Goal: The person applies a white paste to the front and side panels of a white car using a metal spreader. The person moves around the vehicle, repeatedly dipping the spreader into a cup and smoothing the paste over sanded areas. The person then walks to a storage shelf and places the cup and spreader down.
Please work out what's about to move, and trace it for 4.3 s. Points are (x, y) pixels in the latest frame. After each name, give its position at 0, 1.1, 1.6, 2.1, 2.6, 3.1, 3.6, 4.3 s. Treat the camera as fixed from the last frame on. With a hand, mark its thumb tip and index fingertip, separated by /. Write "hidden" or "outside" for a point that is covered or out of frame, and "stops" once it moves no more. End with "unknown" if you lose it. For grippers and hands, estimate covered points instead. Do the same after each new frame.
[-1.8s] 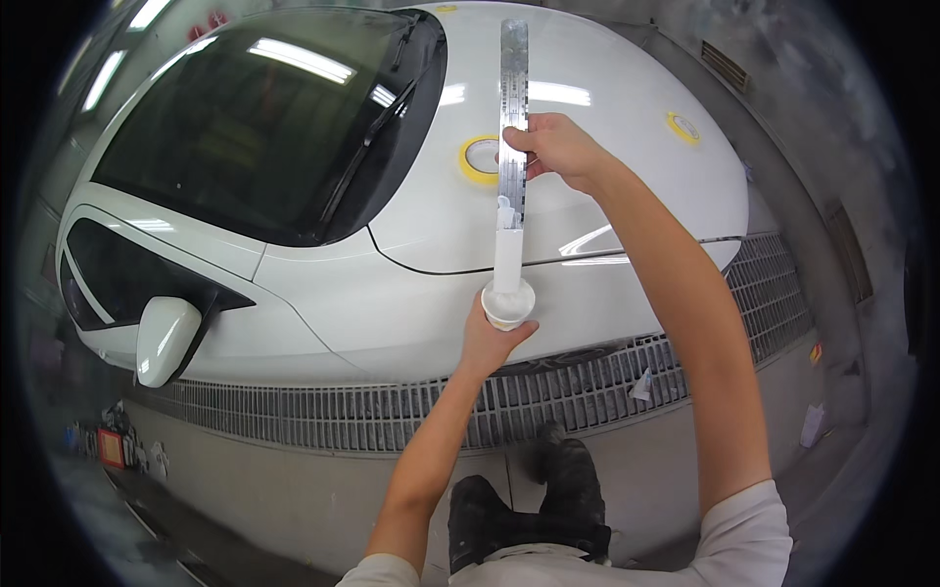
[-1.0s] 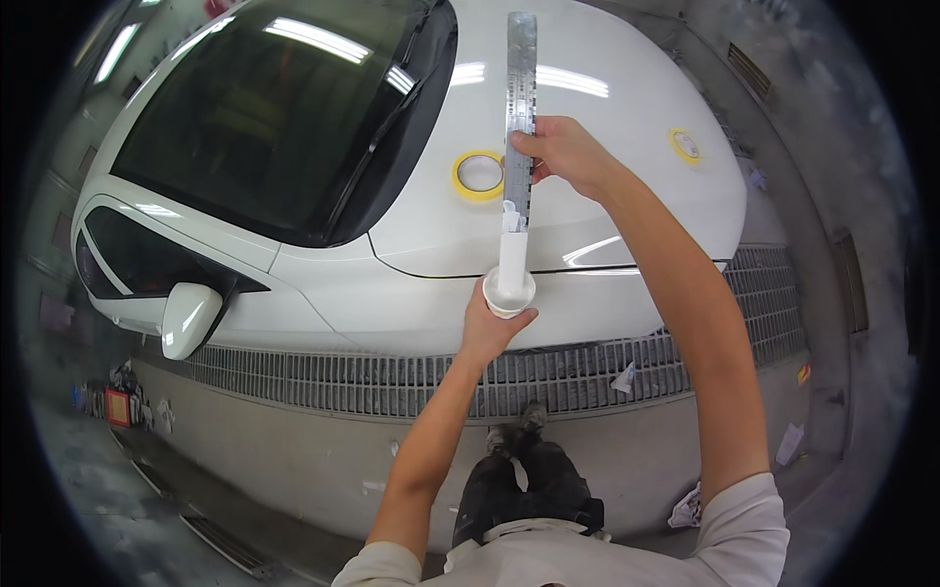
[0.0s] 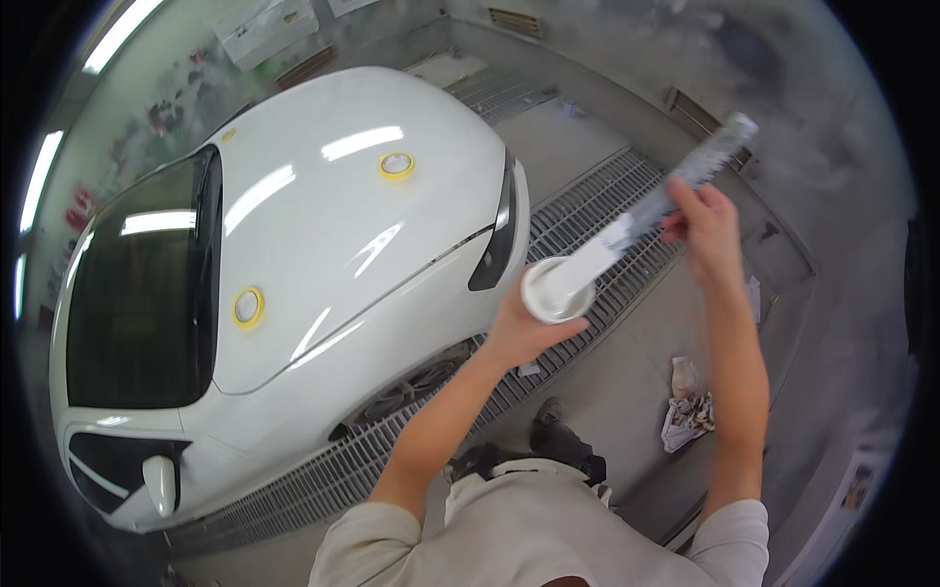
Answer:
white paper paint cup: (558, 291) (664, 92) (631, 43) (580, 20) (517, 0) outside outside (365, 5)
long flat metal spreader: (651, 210) (713, 74) (666, 32) (616, 11) outside outside outside (370, 6)
left hand: (585, 327)/(565, 266) (678, 104)/(664, 88) (646, 51)/(631, 42) (593, 25)/(579, 19) (528, 3)/(519, 0) outside outside (376, 2)/(365, 4)
right hand: (675, 181)/(669, 193) (724, 63)/(723, 71) (670, 26)/(667, 26) (622, 4)/(619, 4) outside outside outside (371, 1)/(368, 2)

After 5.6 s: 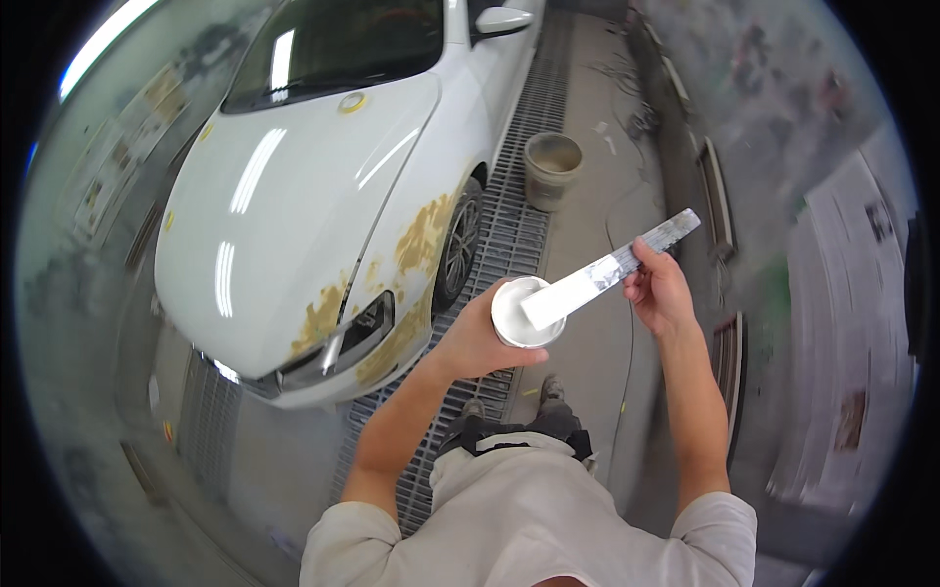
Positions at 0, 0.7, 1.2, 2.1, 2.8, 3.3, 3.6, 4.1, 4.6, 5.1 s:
white paper paint cup: (527, 314) (504, 238) (436, 201) (413, 222) (413, 207) (422, 179) (434, 155) (455, 122) (455, 111) (472, 74)
long flat metal spreader: (613, 269) (582, 107) (429, 91) (359, 153) (369, 140) (393, 107) (406, 81) (410, 67) (413, 59) (451, 29)
left hand: (545, 358)/(539, 290) (536, 247)/(492, 220) (457, 199)/(417, 193) (429, 212)/(400, 223) (427, 200)/(398, 209) (437, 172)/(408, 178) (450, 149)/(423, 154) (469, 117)/(445, 123) (469, 106)/(446, 111) (485, 73)/(464, 74)
right hand: (638, 239)/(627, 255) (576, 105)/(573, 117) (419, 128)/(426, 132) (351, 151)/(359, 158) (376, 154)/(381, 160) (389, 108)/(395, 116) (402, 78)/(405, 88) (408, 66)/(412, 73) (414, 62)/(419, 67) (455, 37)/(463, 43)

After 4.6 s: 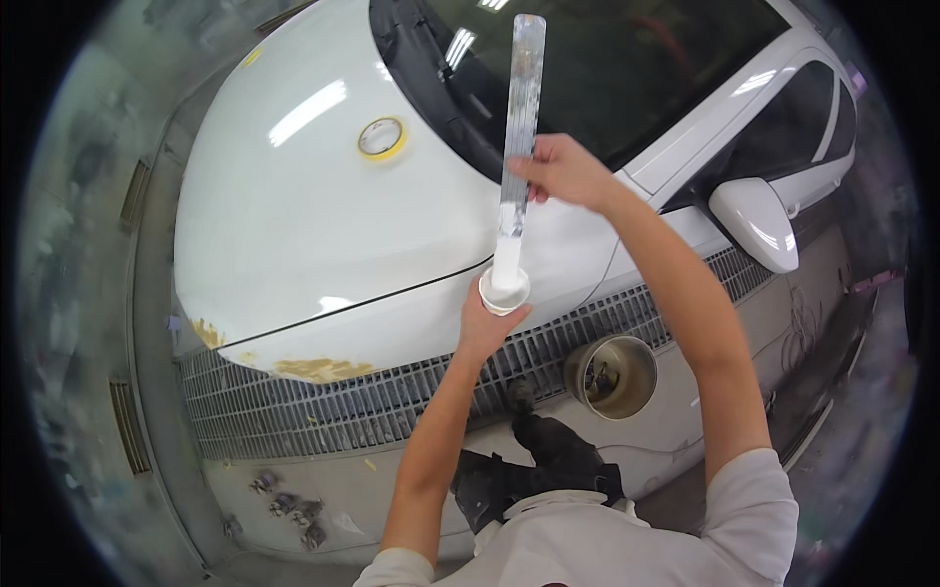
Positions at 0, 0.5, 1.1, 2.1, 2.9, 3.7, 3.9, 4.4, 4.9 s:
white paper paint cup: (504, 291) (610, 255) (618, 229) (592, 297) (588, 289) (611, 272) (603, 275) (601, 278) (694, 344)
long flat metal spreader: (517, 154) (664, 155) (678, 107) (630, 180) (619, 179) (650, 179) (639, 172) (644, 158) (785, 268)
left hand: (527, 307)/(498, 273) (626, 277)/(604, 238) (642, 249)/(621, 215) (610, 309)/(585, 283) (610, 296)/(580, 275) (629, 282)/(599, 261) (623, 283)/(593, 261) (622, 289)/(593, 265) (709, 371)/(694, 320)
right hand: (508, 164)/(513, 177) (649, 180)/(651, 201) (676, 94)/(671, 108) (626, 184)/(624, 196) (617, 181)/(613, 190) (639, 200)/(638, 208) (633, 172)/(631, 182) (638, 159)/(636, 168) (784, 268)/(771, 272)

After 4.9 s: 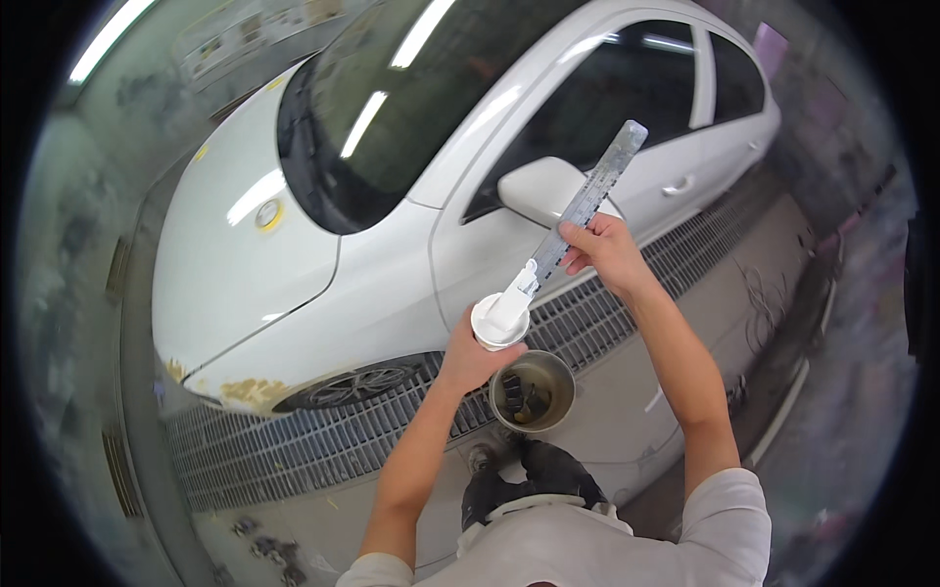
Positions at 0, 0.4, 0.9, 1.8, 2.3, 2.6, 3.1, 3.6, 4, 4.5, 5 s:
white paper paint cup: (499, 323) (627, 332) (777, 317) (804, 228) (774, 183) (750, 166) (708, 176) (700, 146) (700, 113) (715, 111) (768, 138)
long flat metal spreader: (571, 225) (721, 296) (821, 308) (840, 207) (794, 135) (768, 109) (717, 110) (706, 81) (703, 56) (728, 63) (784, 103)
left hand: (522, 345)/(498, 302) (641, 374)/(637, 315) (783, 343)/(780, 305) (809, 242)/(803, 219) (783, 193)/(768, 176) (761, 174)/(745, 160) (719, 181)/(702, 172) (711, 151)/(693, 141) (712, 119)/(693, 107) (726, 123)/(712, 107) (777, 147)/(767, 136)
right hand: (564, 224)/(558, 234) (755, 280)/(744, 289) (833, 301)/(827, 309) (841, 205)/(836, 203) (795, 133)/(791, 136) (769, 100)/(767, 106) (718, 108)/(715, 114) (708, 80)/(703, 85) (704, 52)/(699, 56) (731, 73)/(730, 79) (785, 101)/(782, 104)

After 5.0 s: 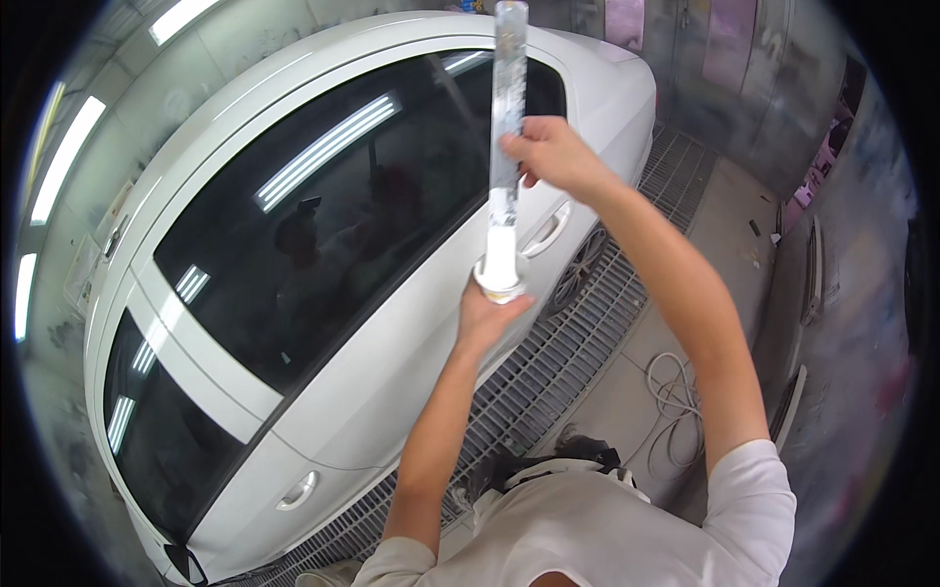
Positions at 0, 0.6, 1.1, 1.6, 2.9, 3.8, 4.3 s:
white paper paint cup: (501, 279) (605, 194) (597, 192) (583, 200) (641, 120) (586, 114) (649, 93)
long flat metal spreader: (505, 147) (612, 89) (582, 104) (564, 119) (633, 63) (578, 48) (665, 63)
left hand: (530, 297)/(504, 267) (624, 202)/(599, 183) (614, 193)/(588, 189) (598, 197)/(574, 198) (657, 124)/(635, 117) (603, 115)/(575, 109) (664, 100)/(645, 88)
right hand: (500, 138)/(502, 154) (610, 80)/(611, 91) (580, 101)/(583, 110) (562, 116)/(562, 124) (637, 72)/(636, 78) (577, 45)/(573, 50) (665, 55)/(665, 62)

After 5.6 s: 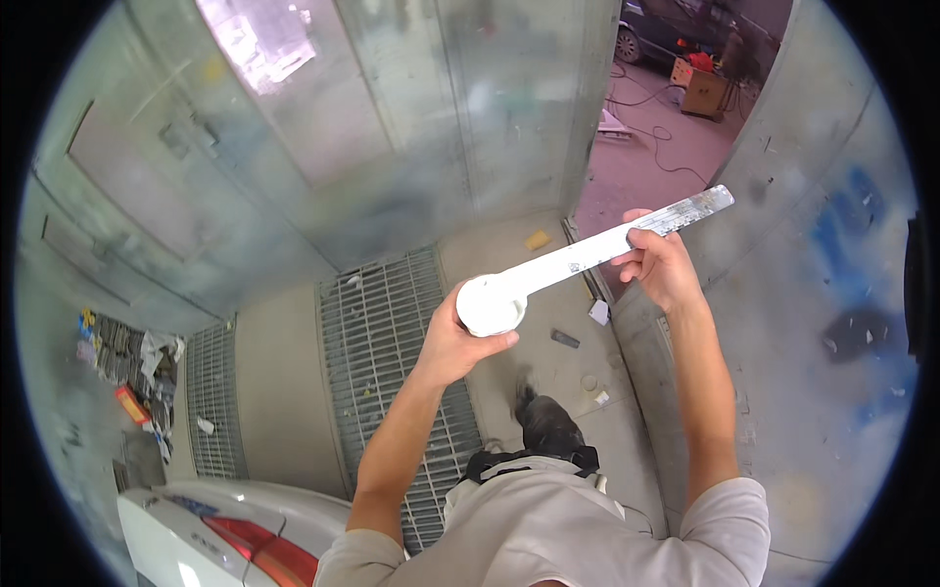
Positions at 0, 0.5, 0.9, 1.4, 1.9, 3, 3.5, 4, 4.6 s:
white paper paint cup: (491, 307) (568, 124) (607, 95) (640, 104) (664, 133) (581, 61) (529, 43) (463, 42) (410, 35)
long flat metal spreader: (614, 242) (641, 118) (671, 103) (695, 126) (693, 145) (595, 53) (530, 41) (473, 33) (412, 33)
left hand: (515, 347)/(494, 293) (579, 142)/(573, 116) (613, 107)/(611, 92) (643, 112)/(645, 100) (667, 140)/(665, 129) (589, 65)/(579, 58) (539, 45)/(527, 41) (472, 43)/(462, 41) (417, 36)/(409, 34)
right hand: (633, 240)/(623, 223) (653, 112)/(647, 108) (687, 100)/(685, 96) (703, 124)/(701, 119) (702, 140)/(699, 138) (603, 49)/(601, 51) (530, 35)/(531, 37) (473, 27)/(475, 29) (416, 29)/(413, 28)

